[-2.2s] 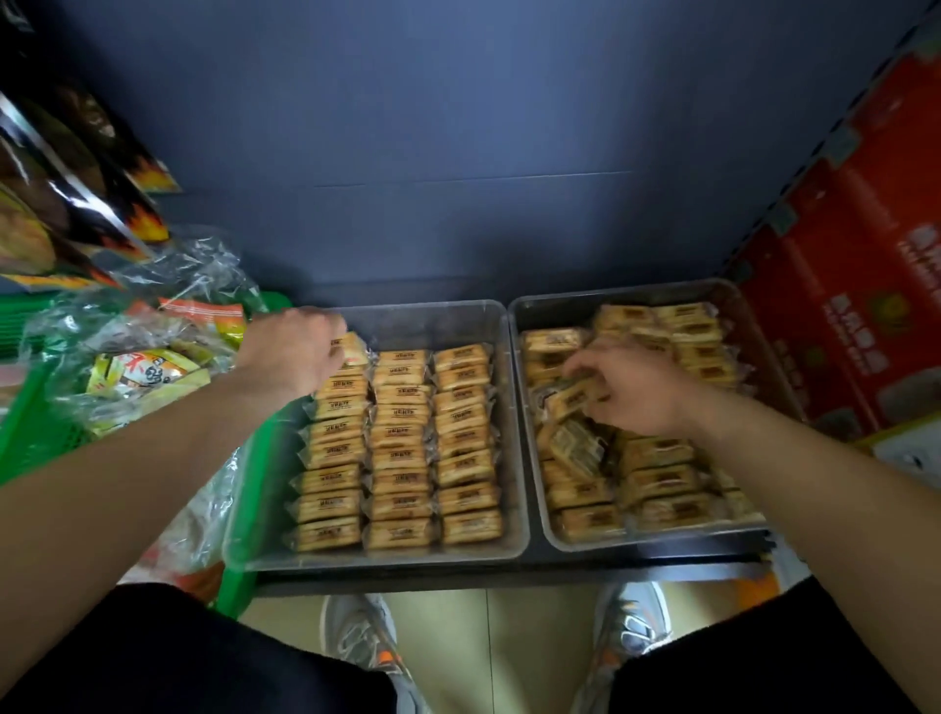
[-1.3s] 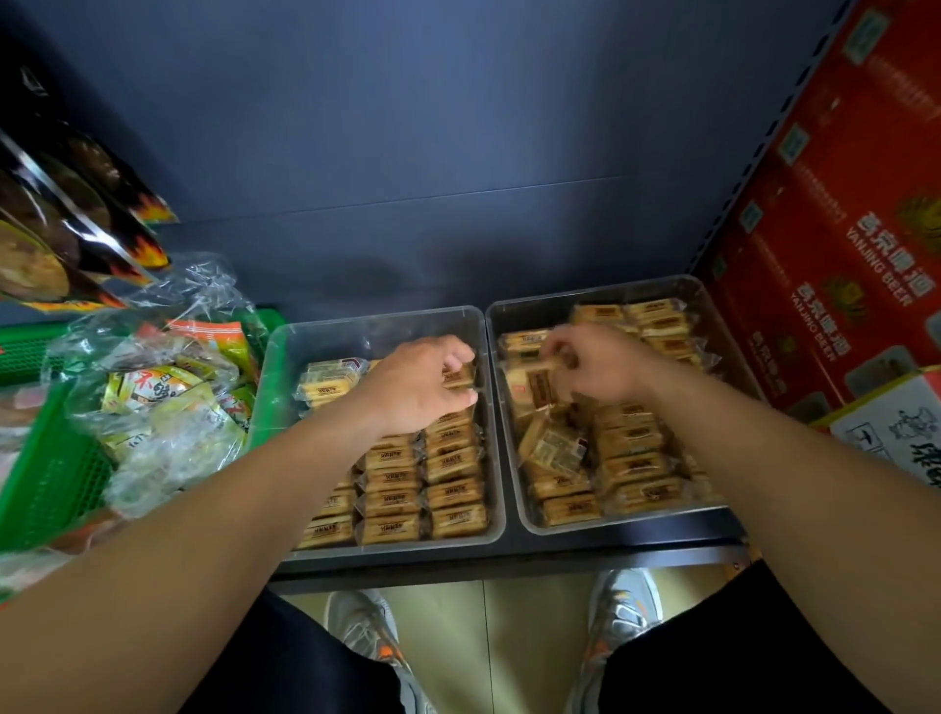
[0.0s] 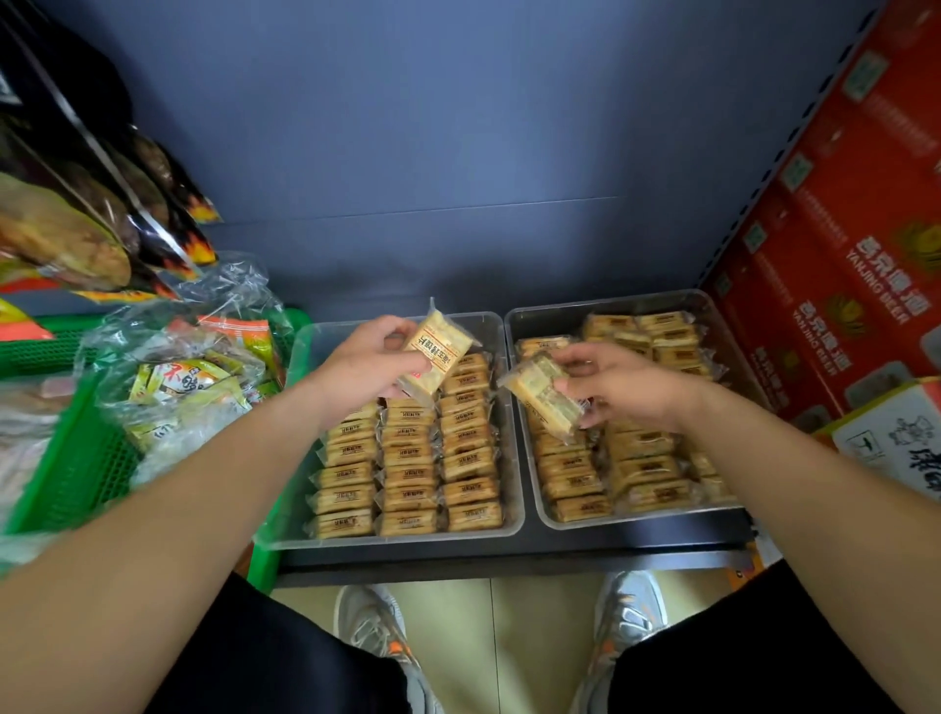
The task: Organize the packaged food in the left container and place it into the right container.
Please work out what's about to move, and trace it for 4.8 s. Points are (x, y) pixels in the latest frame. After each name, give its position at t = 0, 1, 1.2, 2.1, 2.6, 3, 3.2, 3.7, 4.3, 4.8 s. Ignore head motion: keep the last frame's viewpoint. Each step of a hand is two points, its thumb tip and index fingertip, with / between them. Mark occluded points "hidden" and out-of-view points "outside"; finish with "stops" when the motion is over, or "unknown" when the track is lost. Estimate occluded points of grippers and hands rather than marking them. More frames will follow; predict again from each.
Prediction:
yellow wrapped biscuit packet: (350, 380) (350, 380) (350, 380) (350, 380) (350, 380) (350, 380) (350, 380) (350, 378) (350, 367) (347, 351)
yellow wrapped biscuit packet: (434, 353) (427, 373) (427, 352) (389, 348) (397, 361) (401, 342) (427, 350) (402, 381) (395, 379) (357, 366)
yellow wrapped biscuit packet: (544, 393) (524, 389) (545, 360) (448, 346) (432, 351) (420, 345) (442, 358) (405, 401) (396, 398) (360, 386)
left hand: (432, 366)/(430, 328) (423, 388)/(425, 349) (422, 370)/(422, 330) (397, 361)/(385, 307) (411, 325)/(406, 317) (402, 339)/(402, 312) (320, 347)/(316, 329) (344, 397)/(347, 359) (336, 360)/(338, 346) (326, 343)/(309, 324)
right hand: (555, 391)/(541, 363) (524, 415)/(525, 381) (551, 341)/(535, 355) (451, 349)/(439, 335) (418, 359)/(425, 339) (407, 353)/(409, 337) (428, 372)/(437, 338) (402, 417)/(401, 377) (389, 418)/(385, 368) (357, 400)/(363, 351)

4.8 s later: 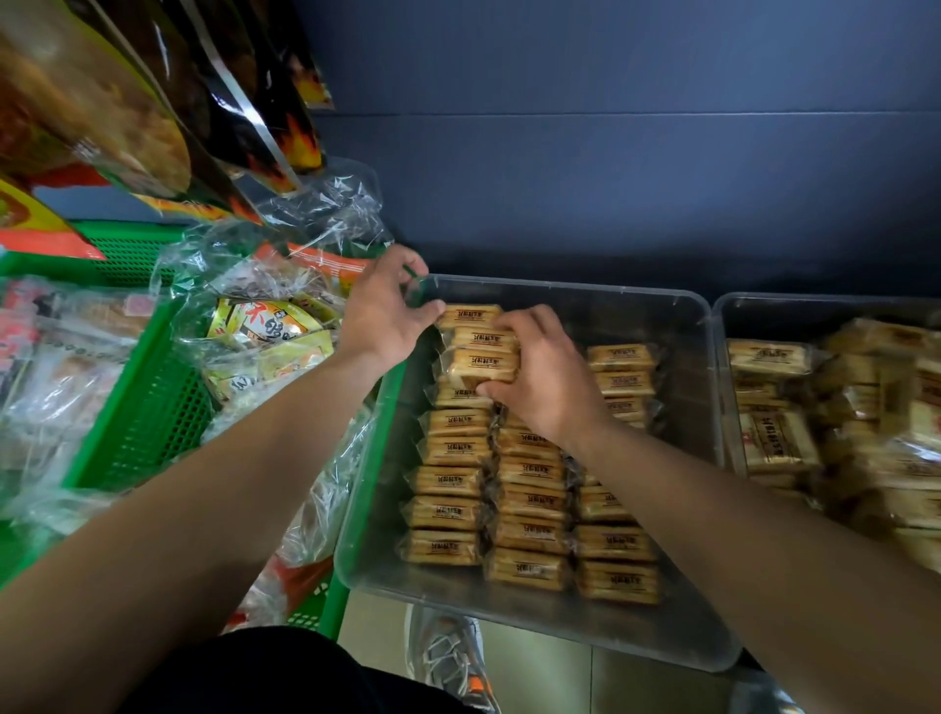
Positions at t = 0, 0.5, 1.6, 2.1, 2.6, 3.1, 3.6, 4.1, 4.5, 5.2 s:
yellow wrapped biscuit packet: (482, 340) (468, 334) stops
yellow wrapped biscuit packet: (481, 367) (462, 365) stops
yellow wrapped biscuit packet: (775, 439) (775, 439) (775, 439) (775, 439) (783, 438) (786, 458) (789, 368) (694, 336) (676, 349) (662, 373)
yellow wrapped biscuit packet: (915, 405) (915, 405) (915, 405) (911, 391) (890, 384) (916, 396) (928, 355) (799, 364) (735, 352) (671, 362)
left hand: (445, 303)/(426, 273) (456, 344)/(426, 271) (757, 418)/(735, 348) (800, 459)/(799, 398) (797, 477)/(777, 415) (786, 469)/(796, 417) (789, 388)/(806, 337) (704, 372)/(712, 273) (720, 287)/(686, 295) (713, 379)/(643, 310)
right hand: (478, 389)/(493, 321) (455, 389)/(503, 310) outside (905, 425)/outside (895, 424)/(920, 392) (936, 431)/outside outside (857, 406)/(822, 352) (785, 403)/(757, 356) (815, 379)/(805, 318)

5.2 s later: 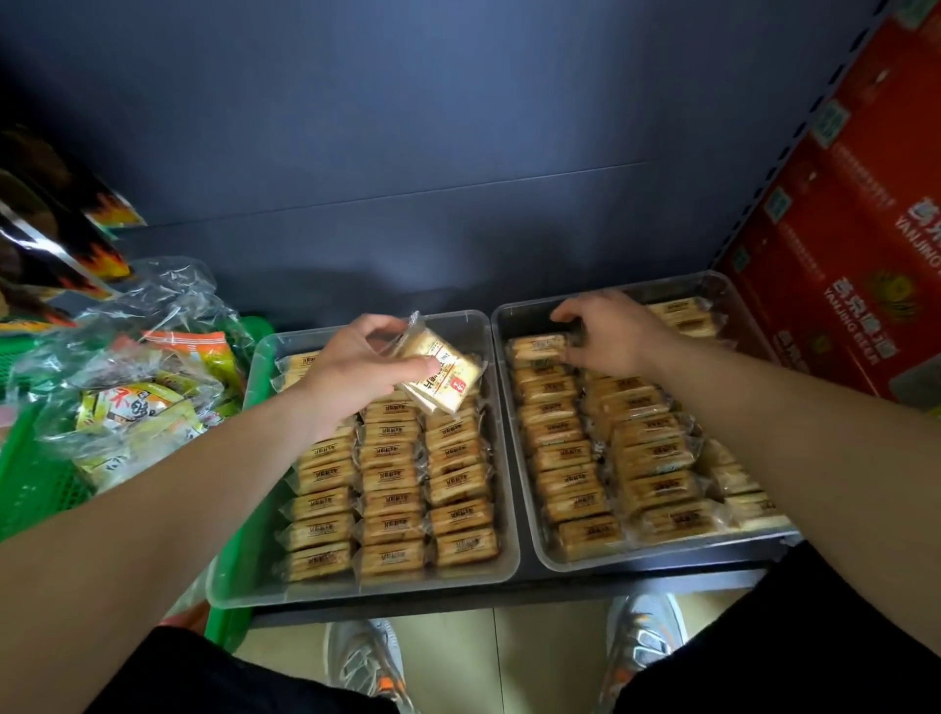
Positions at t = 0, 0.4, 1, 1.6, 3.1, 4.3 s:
yellow wrapped biscuit packet: (432, 375) (433, 371) (420, 369) (411, 377) (304, 425) (313, 422)
yellow wrapped biscuit packet: (441, 367) (441, 363) (427, 360) (416, 370) (306, 451) (314, 447)
left hand: (442, 373)/(417, 333) (441, 365)/(420, 335) (426, 362)/(406, 335) (417, 374)/(397, 358) (274, 455)/(267, 421) (307, 451)/(298, 383)
right hand: (561, 357)/(551, 315) (554, 352)/(541, 328) (559, 328)/(551, 305) (551, 327)/(548, 331) (303, 471)/(320, 407) (310, 454)/(312, 375)

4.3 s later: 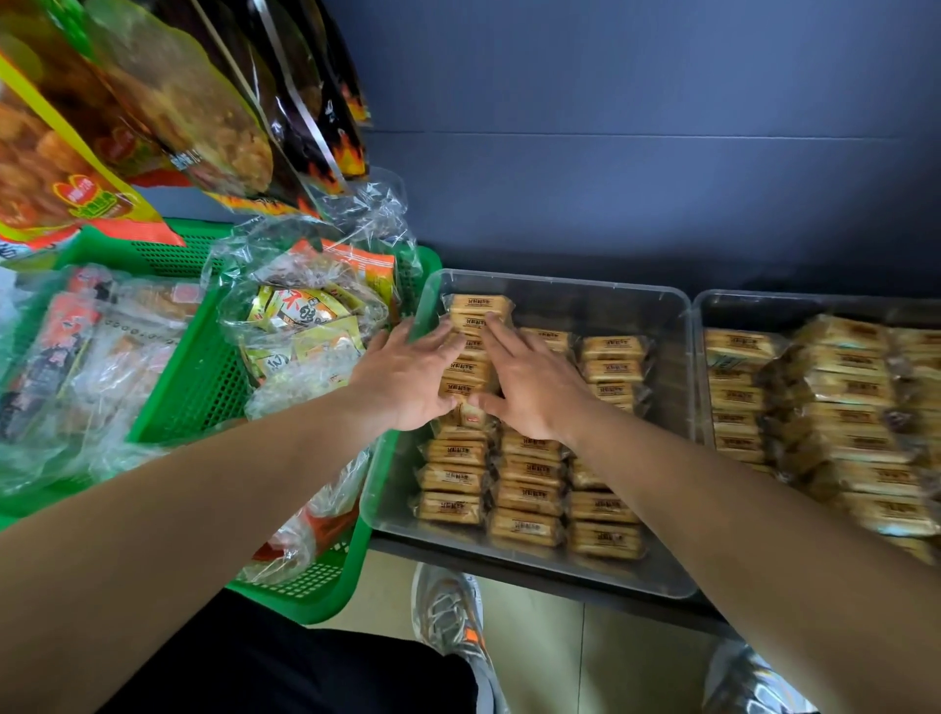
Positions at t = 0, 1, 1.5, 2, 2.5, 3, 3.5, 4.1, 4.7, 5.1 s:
left hand: (461, 396)/(462, 324) (612, 453)/(593, 336) (638, 483)/(610, 378) (646, 485)/(635, 385) (649, 519)/(642, 413) (651, 523)/(645, 420) (643, 410)/(623, 345) (487, 374)/(463, 301) (489, 361)/(474, 303) (430, 388)/(423, 306)
right hand: (467, 400)/(480, 319) (663, 396)/(700, 322) (664, 395)/(697, 322) (663, 394)/(695, 322) (665, 393)/(697, 321) (665, 393)/(699, 320) (662, 395)/(695, 321) (526, 396)/(547, 333) (502, 396)/(524, 342) (490, 465)/(515, 389)

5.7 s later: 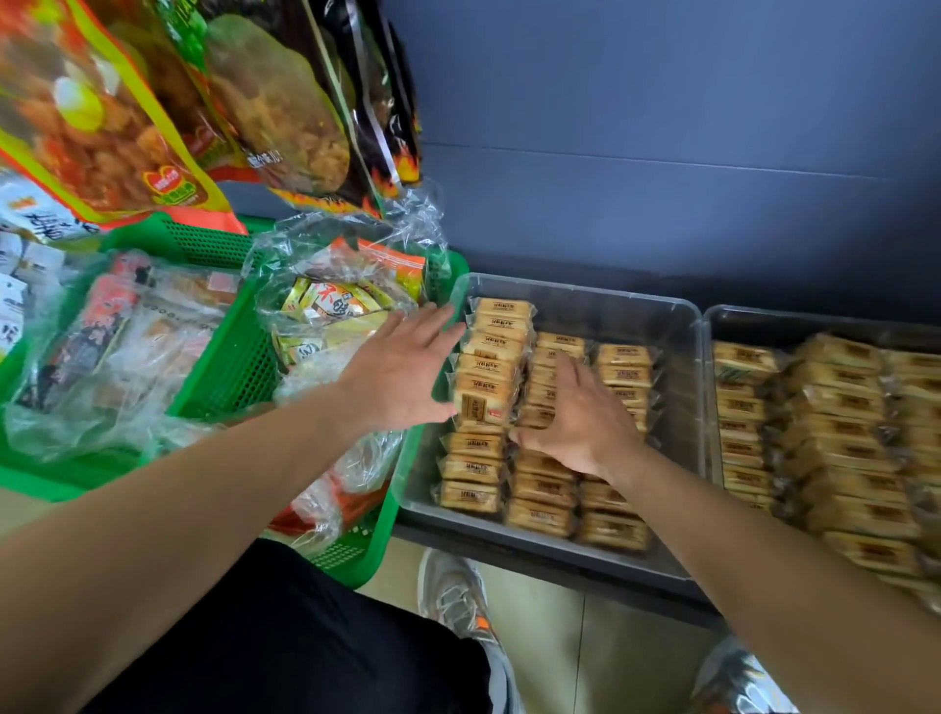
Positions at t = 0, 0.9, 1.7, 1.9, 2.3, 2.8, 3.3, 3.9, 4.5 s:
left hand: (464, 407)/(465, 311) (470, 400)/(487, 314) (481, 401)/(491, 313) (485, 410)/(494, 311) (648, 381)/(637, 289) (762, 370)/(770, 340) (743, 353)/(742, 341) (788, 392)/(795, 342) (881, 434)/(862, 353)
right hand: (507, 433)/(556, 346) (481, 414)/(531, 321) (485, 413)/(529, 300) (499, 418)/(540, 298) (806, 392)/(833, 300) (908, 446)/(913, 380) (831, 409)/(833, 347) (838, 413)/(862, 351) (907, 426)/outside

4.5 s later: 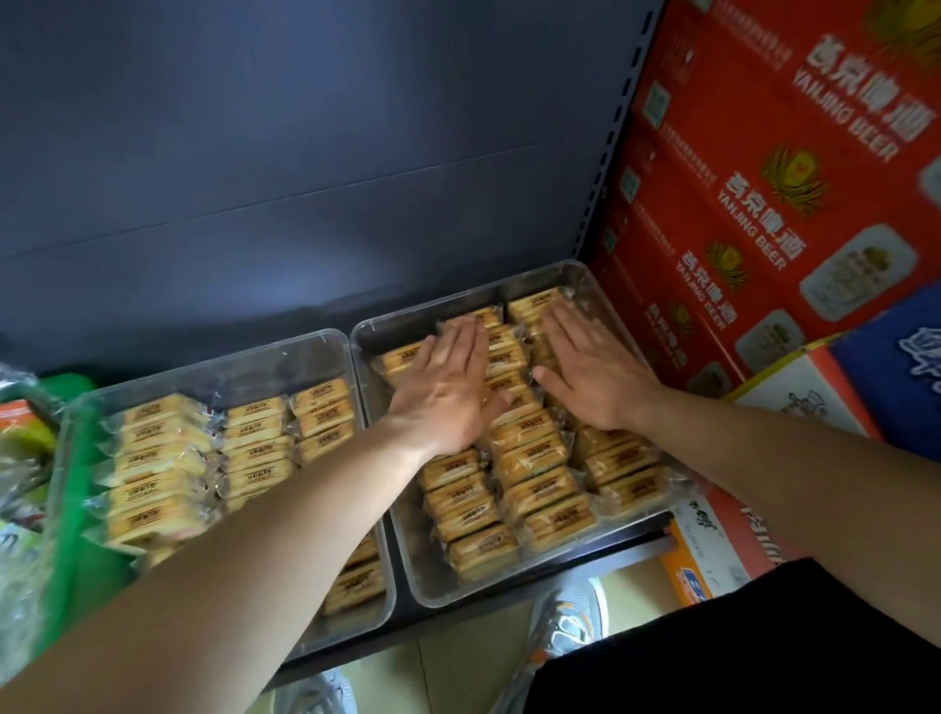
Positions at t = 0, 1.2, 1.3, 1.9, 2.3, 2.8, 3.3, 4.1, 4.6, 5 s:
left hand: (512, 386)/(482, 320) (504, 421)/(488, 402) (508, 421)/(489, 400) (508, 414)/(492, 391) (504, 397)/(490, 364) (501, 382)/(484, 348) (502, 376)/(483, 337) (513, 420)/(502, 398) (528, 451)/(504, 431) (524, 488)/(540, 447)
right hand: (535, 366)/(551, 308) (576, 418)/(566, 369) (573, 420)/(560, 366) (570, 422)/(558, 361) (550, 383)/(546, 333) (541, 380)/(542, 306) (541, 384)/(535, 313) (556, 393)/(558, 332) (617, 409)/(618, 353) (638, 425)/(624, 383)

